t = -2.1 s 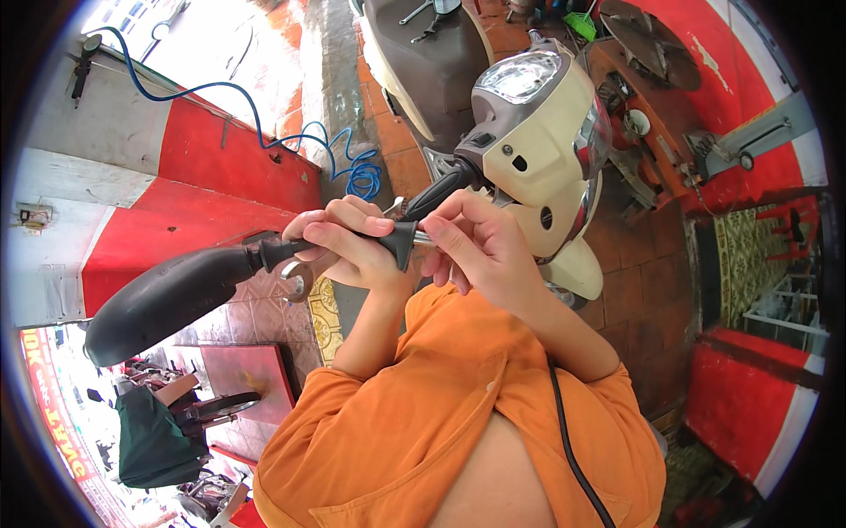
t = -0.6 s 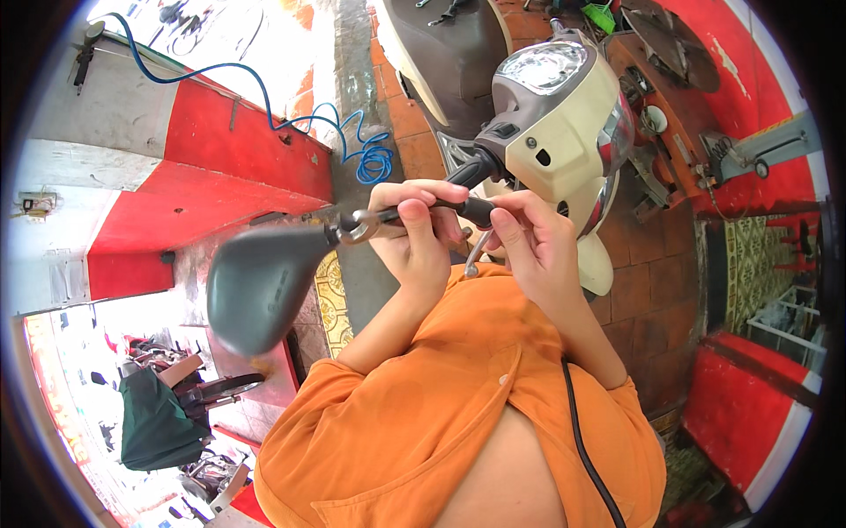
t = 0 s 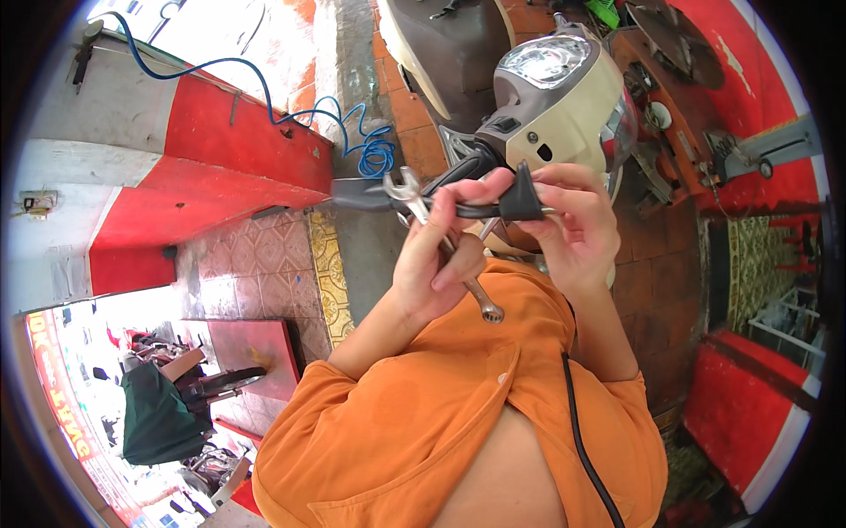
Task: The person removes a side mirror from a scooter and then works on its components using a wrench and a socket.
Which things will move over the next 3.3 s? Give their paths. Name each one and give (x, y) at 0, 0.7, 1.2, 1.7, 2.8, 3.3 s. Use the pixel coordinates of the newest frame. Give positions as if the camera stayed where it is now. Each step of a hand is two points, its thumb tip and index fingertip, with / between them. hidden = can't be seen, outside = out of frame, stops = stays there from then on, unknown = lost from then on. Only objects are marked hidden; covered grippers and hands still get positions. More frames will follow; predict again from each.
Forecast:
black side mirror with rubber boot: (403, 198) (480, 261) (467, 291) (466, 310) (482, 294) (481, 303)
silver combination wrench: (446, 247) (384, 345) (436, 297) (437, 312) (453, 285) (450, 289)
silver threaded mirror adapter: (555, 213) (610, 163) (559, 194) (559, 244) (599, 267) (611, 277)
left hand: (418, 189)/(467, 184) (400, 388)/(411, 374) (489, 307)/(485, 276) (490, 329)/(492, 298) (482, 309)/(483, 295) (495, 323)/(482, 301)
right hand: (514, 219)/(531, 192) (608, 169)/(595, 157) (566, 193)/(523, 187) (540, 300)/(489, 260) (606, 271)/(599, 253) (609, 294)/(607, 272)

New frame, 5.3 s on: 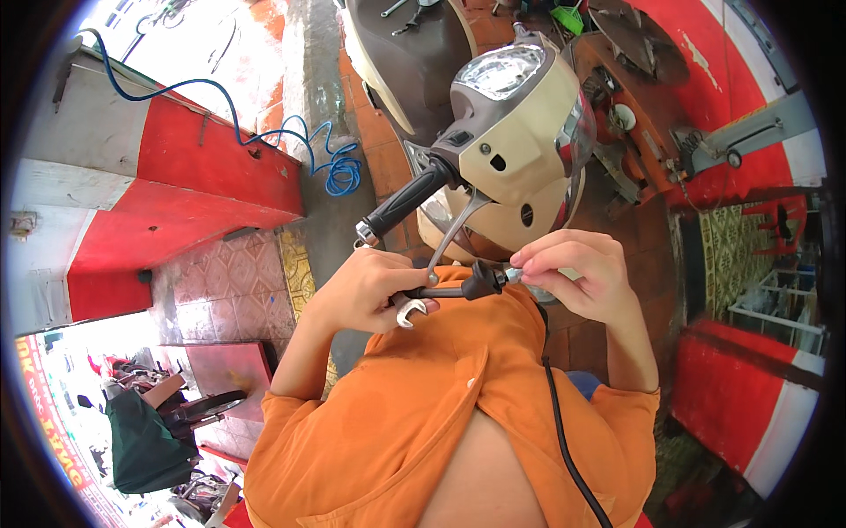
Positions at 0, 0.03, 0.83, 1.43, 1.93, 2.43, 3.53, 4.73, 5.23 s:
black side mirror with rubber boot: (423, 292) (423, 292) (415, 299) (374, 238) (365, 253) (360, 260) (362, 257) (373, 261) (366, 259)
silver combination wrench: (389, 282) (388, 283) (382, 288) (348, 233) (340, 252) (334, 262) (338, 257) (355, 259) (345, 259)
silver threaded mirror adapter: (535, 273) (536, 273) (530, 282) (512, 253) (504, 258) (497, 260) (498, 262) (512, 263) (525, 236)
left hand: (423, 305)/(418, 296) (422, 306)/(416, 297) (418, 315)/(405, 304) (372, 260)/(340, 239) (362, 278)/(355, 258) (362, 283)/(345, 266) (362, 279)/(357, 260) (374, 282)/(361, 265) (381, 282)/(356, 266)
right hand: (522, 274)/(526, 256) (522, 274)/(527, 258) (513, 280)/(514, 260) (500, 258)/(492, 242) (493, 260)/(498, 232) (483, 275)/(496, 237) (484, 265)/(485, 243) (482, 276)/(488, 254) (537, 225)/(514, 232)

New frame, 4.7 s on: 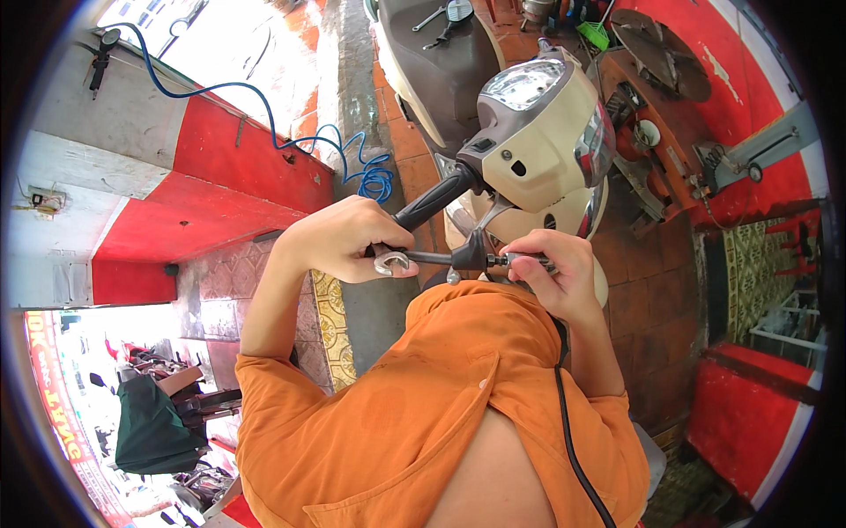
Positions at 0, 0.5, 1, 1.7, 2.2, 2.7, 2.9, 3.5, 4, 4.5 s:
black side mirror with rubber boot: (399, 255) (393, 252) (388, 262) (385, 259) (379, 262) (382, 269) (380, 270) (380, 263) (380, 251) (374, 255)
silver combination wrench: (382, 252) (373, 251) (363, 270) (362, 268) (356, 271) (360, 278) (357, 279) (360, 271) (358, 261) (351, 263)
silver threaded mirror adapter: (529, 261) (542, 235) (582, 204) (581, 215) (574, 219) (533, 159) (525, 165) (523, 169) (523, 165) hidden
left hand: (398, 275)/(387, 258) (405, 274)/(382, 259) (393, 274)/(381, 285) (392, 270)/(380, 281) (387, 271)/(371, 286) (390, 281)/(373, 293) (387, 281)/(373, 294) (387, 272)/(378, 283) (387, 260)/(379, 273) (383, 262)/(381, 273)
right hand: (501, 272)/(507, 251) (553, 224)/(532, 232) (599, 195)/(575, 180) (598, 204)/(572, 192) (586, 200)/(575, 191) (532, 165)/(533, 148) (525, 172)/(522, 156) (530, 175)/(527, 161) (534, 171)/(531, 160) (541, 180)/(524, 162)

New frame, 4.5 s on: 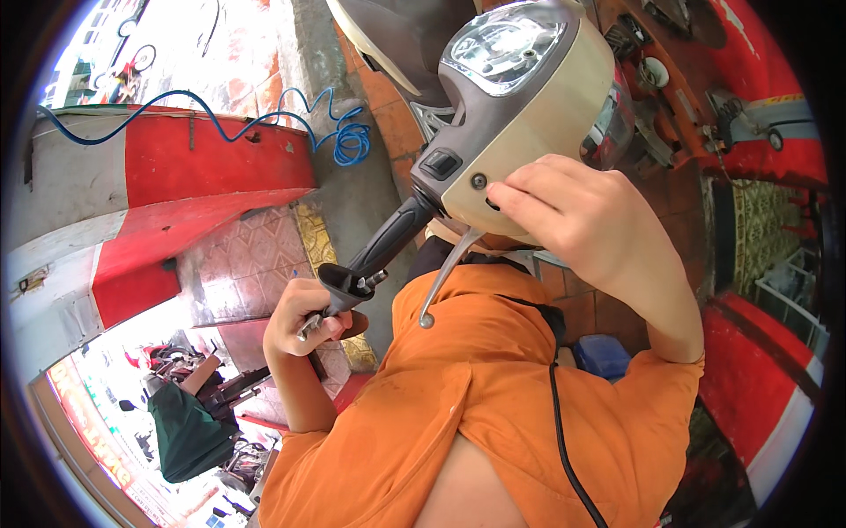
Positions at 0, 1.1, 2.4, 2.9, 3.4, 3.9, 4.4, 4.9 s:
black side mirror with rubber boot: (333, 309) (335, 313) (272, 271) (270, 134) (294, 68) outside outside outside
silver combination wrench: (311, 325) (313, 328) (218, 247) (241, 92) (276, 20) outside outside outside
silver threaded mirror adapter: hidden hidden (537, 152) (551, 148) (546, 146) (564, 143) outside outside
left hand: (342, 324)/(347, 320) (342, 327)/(346, 327) (220, 226)/(262, 247) (247, 80)/(260, 94) (288, 6)/(298, 25) outside outside outside
right hand: (532, 210)/(507, 187) (535, 210)/(508, 193) (550, 151)/(545, 132) (562, 132)/(569, 119) (562, 136)/(571, 120) (592, 125)/(606, 130) outside outside

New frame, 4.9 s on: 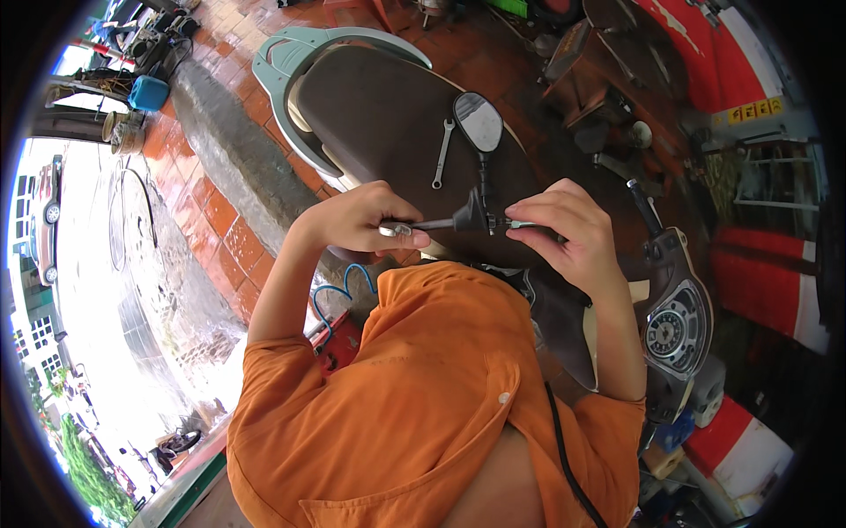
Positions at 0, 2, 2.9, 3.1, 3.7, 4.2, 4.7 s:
black side mirror with rubber boot: (397, 228) (403, 278) (403, 275) (403, 274) (398, 269) stops
silver combination wrench: (394, 230) (400, 265) (399, 262) (399, 262) (396, 257) stops
silver threaded mirror adapter: (526, 226) (524, 244) (523, 245) (520, 246) (515, 243) stops
left hand: (429, 240)/(396, 247) (434, 273)/(411, 294) unknown
right hand: (513, 232)/(516, 214) (530, 245)/(527, 234) (533, 237)/(520, 229) (529, 246)/(531, 220) (518, 251)/(519, 213) (515, 230)/(505, 232) (517, 240)/(519, 200)

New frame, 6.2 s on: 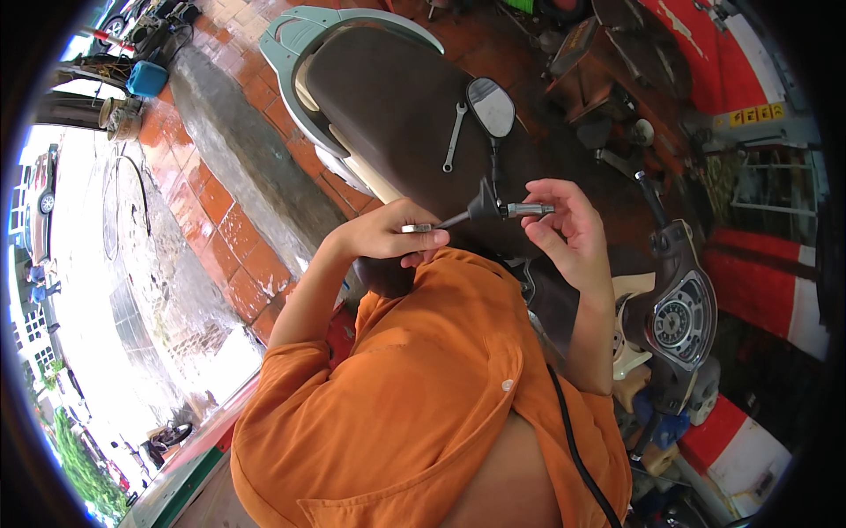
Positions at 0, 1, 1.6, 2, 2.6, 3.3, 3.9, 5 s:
black side mirror with rubber boot: (412, 240) (385, 186) (345, 98) (339, 93) (341, 79) stops
silver combination wrench: (416, 228) (391, 176) (365, 103) (362, 100) (350, 92) (504, 174) (547, 239) (545, 156)
silver threaded mirror adapter: (530, 210) (486, 161) (423, 87) (418, 71) (417, 66) stops
black side mirror with metal tip: (493, 132) (493, 132) (493, 132) (493, 132) (493, 132) (493, 132) (482, 135) (471, 201)
left hand: (449, 237)/(422, 259) (420, 188)/(395, 208) (385, 113)/(363, 106) (373, 108)/(366, 94) (368, 104)/(372, 86) (508, 146)/(516, 174) (492, 173)/(499, 168) (494, 216)/(487, 206)
right hand: (527, 223)/(529, 188) (510, 160)/(504, 133) (455, 144)/(462, 122) (410, 148)/(410, 132) (483, 190)/(482, 182) (492, 199)/(501, 181) (539, 237)/(532, 244) (529, 170)/(516, 181)

